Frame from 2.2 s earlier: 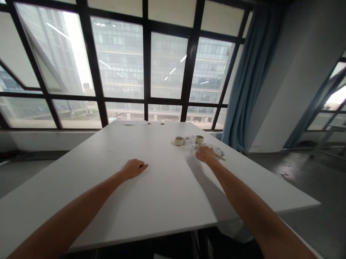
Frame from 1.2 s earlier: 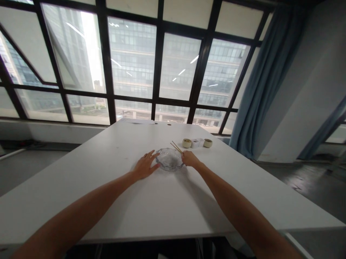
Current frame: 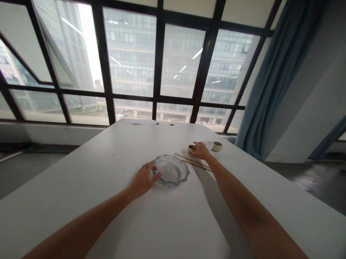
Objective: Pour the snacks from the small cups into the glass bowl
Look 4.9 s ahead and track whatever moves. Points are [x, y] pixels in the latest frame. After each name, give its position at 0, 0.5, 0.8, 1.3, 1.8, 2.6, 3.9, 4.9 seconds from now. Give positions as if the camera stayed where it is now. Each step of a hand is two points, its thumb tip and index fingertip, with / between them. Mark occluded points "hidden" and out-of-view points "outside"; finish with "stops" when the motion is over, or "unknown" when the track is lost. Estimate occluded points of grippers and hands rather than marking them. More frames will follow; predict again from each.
pale green ceramic cup: [192, 150] [191, 152] [183, 151] [172, 156] [172, 154] [187, 149] stops
small white plastic cup: [203, 147] [203, 147] [203, 147] [203, 147] [203, 147] [203, 147] [199, 147] [176, 159]
right hand: [190, 152]/[194, 143] [187, 153]/[192, 148] [178, 156]/[182, 144] [177, 160]/[166, 154] [178, 158]/[166, 153] [182, 150]/[189, 146] [194, 148]/[199, 145] [182, 160]/[169, 157]

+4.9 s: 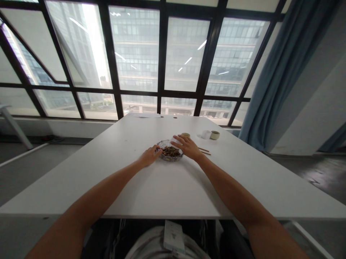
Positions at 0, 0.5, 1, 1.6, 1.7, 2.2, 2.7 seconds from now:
small white plastic cup: [176, 142] [179, 145] [205, 136] [192, 145] stops
right hand: [182, 144]/[171, 141] [180, 149]/[180, 138] [200, 140]/[209, 135] [198, 136]/[203, 136] [203, 133]/[208, 132] [205, 136]/[207, 136] unknown

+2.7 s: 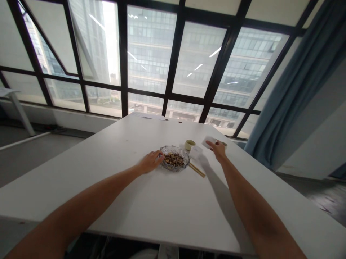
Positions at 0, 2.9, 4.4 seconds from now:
pale green ceramic cup: [223, 145] [220, 146] [179, 145]

